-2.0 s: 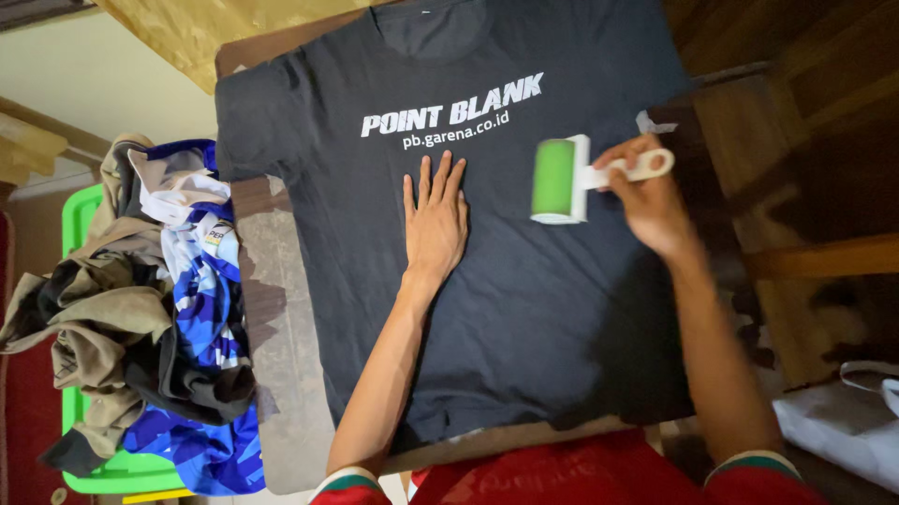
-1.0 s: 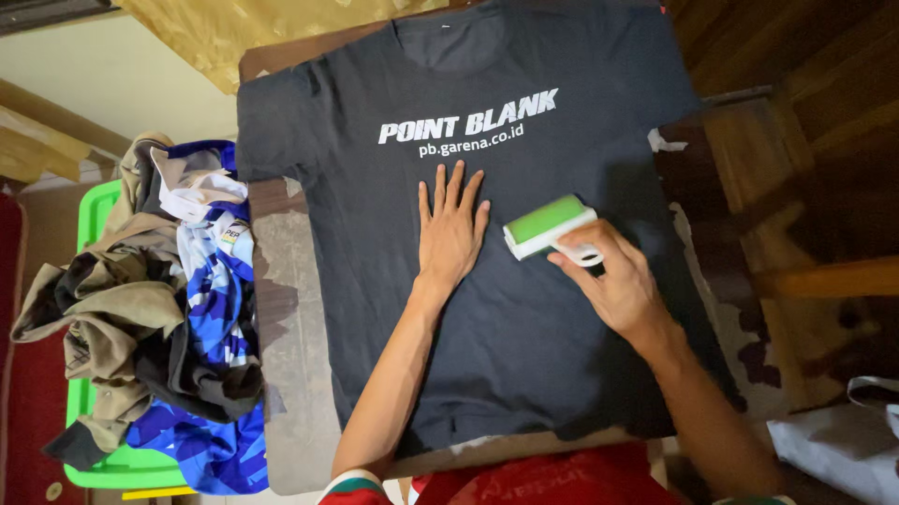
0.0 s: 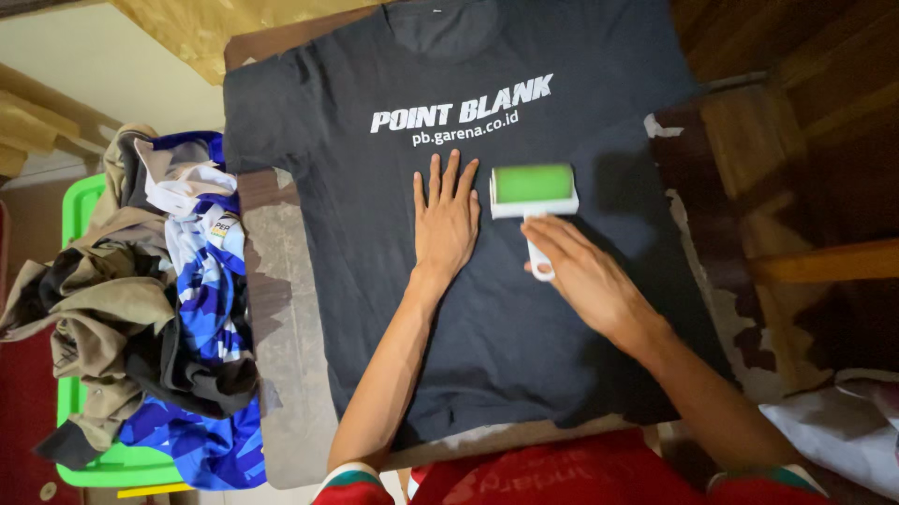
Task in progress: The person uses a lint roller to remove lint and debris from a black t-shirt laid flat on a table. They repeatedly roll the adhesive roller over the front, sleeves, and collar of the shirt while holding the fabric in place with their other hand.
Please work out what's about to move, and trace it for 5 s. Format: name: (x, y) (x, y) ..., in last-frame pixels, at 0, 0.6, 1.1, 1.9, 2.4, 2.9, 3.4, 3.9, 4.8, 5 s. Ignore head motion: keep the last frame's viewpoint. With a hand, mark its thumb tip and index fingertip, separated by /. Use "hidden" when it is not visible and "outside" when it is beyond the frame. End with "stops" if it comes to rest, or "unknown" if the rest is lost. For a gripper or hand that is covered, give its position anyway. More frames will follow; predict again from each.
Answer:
green lint roller with white handle: (534, 201) (529, 167) (542, 249) (592, 312) (571, 310) (634, 236) (623, 191) (643, 200) (556, 166) (544, 145)
left hand: (475, 195)/(473, 161) (475, 196)/(473, 162) (476, 205)/(480, 172) (503, 425)/(501, 396) (496, 395)/(495, 390) (518, 309)/(525, 298) (531, 201)/(534, 167) (531, 205)/(529, 162) (509, 166)/(506, 126) (489, 143)/(491, 106)
right hand: (532, 267)/(527, 225) (553, 235)/(528, 194) (562, 305)/(542, 267) (654, 285)/(625, 292) (604, 334)/(619, 322) (636, 261)/(662, 258) (628, 204)/(648, 203) (658, 208)/(678, 204) (564, 153)/(587, 145) (550, 125)/(575, 121)

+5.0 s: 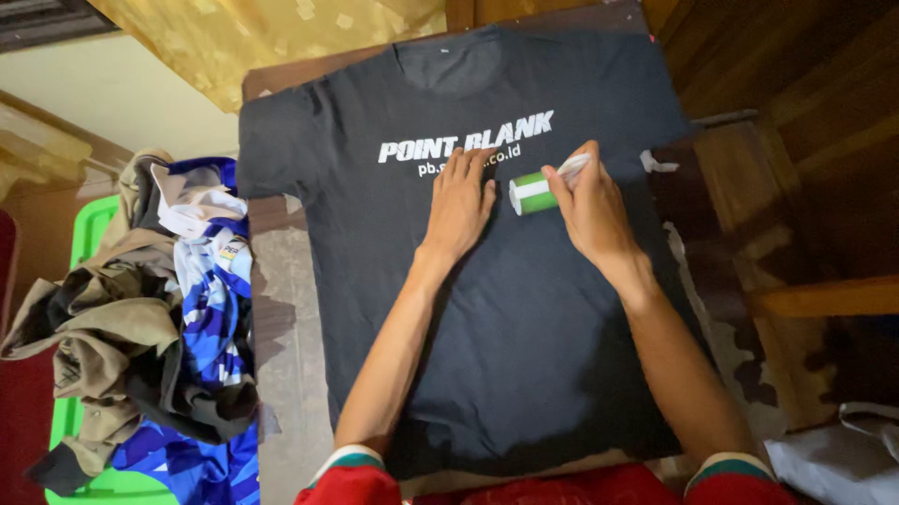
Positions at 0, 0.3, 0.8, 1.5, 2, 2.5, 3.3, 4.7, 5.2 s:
green lint roller with white handle: (541, 188) (529, 167) (518, 143) (520, 121) (509, 123) (491, 73) (427, 54) (389, 32) (428, 69)
left hand: (490, 185)/(492, 152) (482, 166)/(477, 137) (477, 168)/(472, 140) (473, 169)/(468, 142) (461, 167)/(462, 137) (441, 134)/(433, 102) (380, 112)/(365, 85) stops
right hand: (547, 170)/(569, 167) (537, 142)/(561, 134) (528, 108)/(562, 82) (527, 113)/(541, 117) (523, 98)/(544, 95) (494, 78)/(507, 75) (436, 51)/(449, 48) (399, 55)/(408, 49) (441, 24)/(450, 22)

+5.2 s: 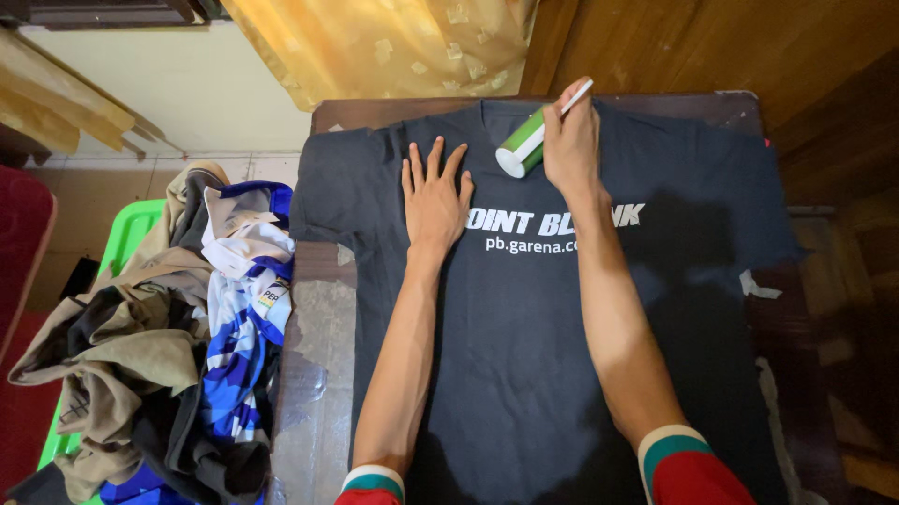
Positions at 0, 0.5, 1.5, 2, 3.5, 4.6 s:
green lint roller with white handle: (531, 142) (535, 112) (509, 127) (506, 131) (496, 113) (507, 141)
right hand: (555, 101)/(564, 100) (588, 94)/(589, 72) (525, 111)/(544, 110) (514, 125)/(526, 127) (497, 139)/(510, 127) (521, 130)/(532, 136)

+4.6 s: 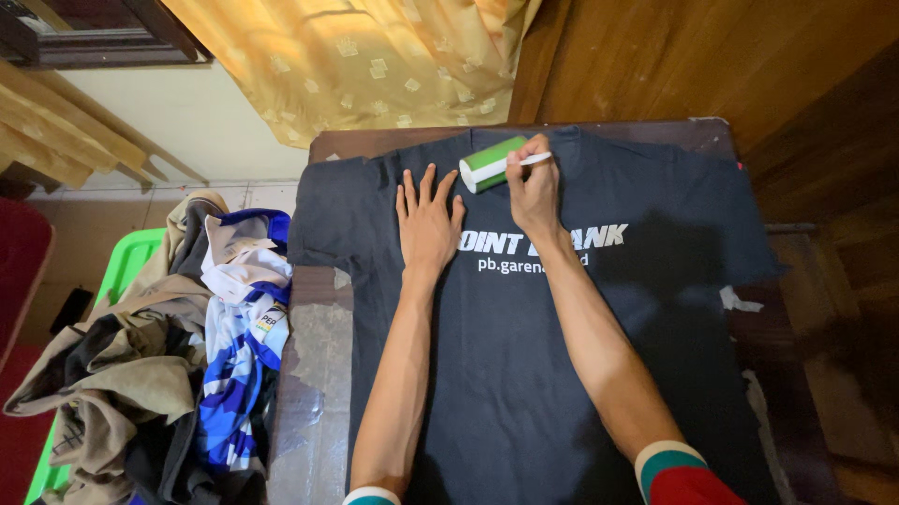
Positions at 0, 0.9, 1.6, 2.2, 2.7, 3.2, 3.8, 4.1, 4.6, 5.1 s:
green lint roller with white handle: (496, 164) (494, 165) (504, 147) (494, 154) (502, 152) (514, 141) (539, 145) (558, 132) (541, 133) (481, 151)
right hand: (510, 153)/(520, 159) (506, 151)/(518, 152) (503, 152)/(515, 151) (502, 141)/(520, 147) (512, 139)/(525, 148) (512, 143)/(527, 147) (556, 119)/(570, 132) (556, 130)/(567, 134) (551, 124)/(559, 130) (493, 153)/(501, 154)

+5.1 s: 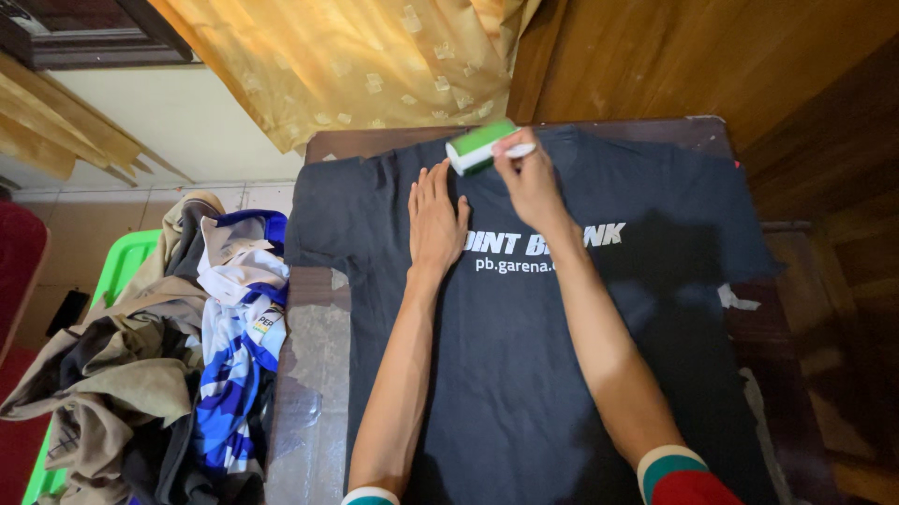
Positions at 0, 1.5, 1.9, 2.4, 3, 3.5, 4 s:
green lint roller with white handle: (483, 147) (427, 182) (414, 165) (416, 173) (416, 164) (417, 161) (422, 173)
left hand: (462, 199)/(443, 160) (369, 203)/(349, 167) (385, 205)/(372, 180) stops
right hand: (494, 149)/(502, 150) (442, 223)/(415, 203) (425, 223)/(398, 195) (407, 218)/(407, 197) (410, 207)/(417, 186) (415, 208)/(423, 187) (423, 203)/(427, 190)

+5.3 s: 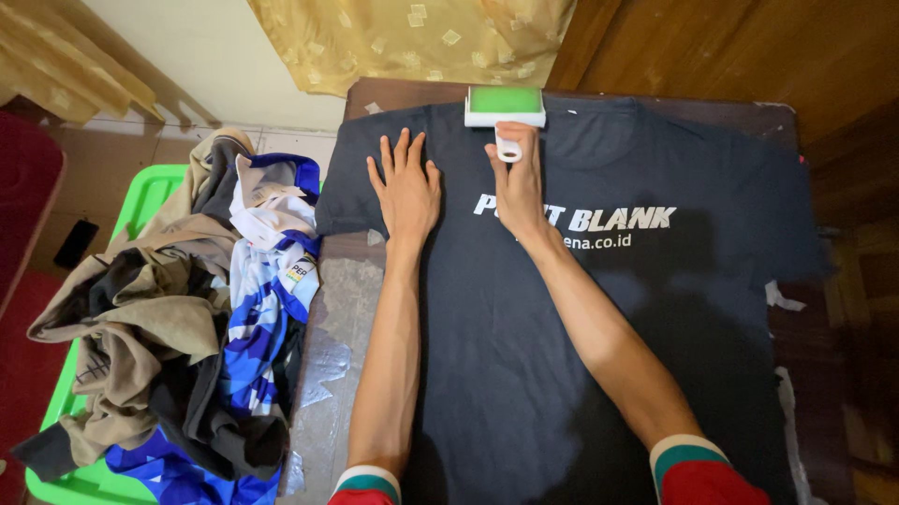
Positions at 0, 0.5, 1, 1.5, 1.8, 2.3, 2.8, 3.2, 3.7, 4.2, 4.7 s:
green lint roller with white handle: (504, 112) (507, 149) (523, 309) (643, 346) (637, 358) (645, 330) stops
black Point Blank t-shirt: (575, 307) (575, 307) (575, 307) (575, 307) (575, 307) (575, 307) (561, 306) (599, 284) (610, 291) (615, 297) (612, 309)
left hand: (431, 165)/(419, 135) (431, 170)/(421, 139) (450, 189)/(441, 149) (499, 311)/(498, 268) (477, 341)/(479, 299) (467, 336)/(460, 291) (510, 268)/(500, 221) (543, 228)/(537, 185) (559, 305)/(561, 263) outside/(552, 451) outside
right hand: (490, 146)/(502, 136) (511, 177)/(510, 169) (536, 389)/(518, 363) (685, 408)/(679, 377) (689, 457)/(660, 433) (701, 422)/(697, 392) (699, 237)/(740, 202) (751, 214)/(774, 182) (761, 284)/(785, 260) (747, 453)/(794, 419) (752, 462)/(787, 423)

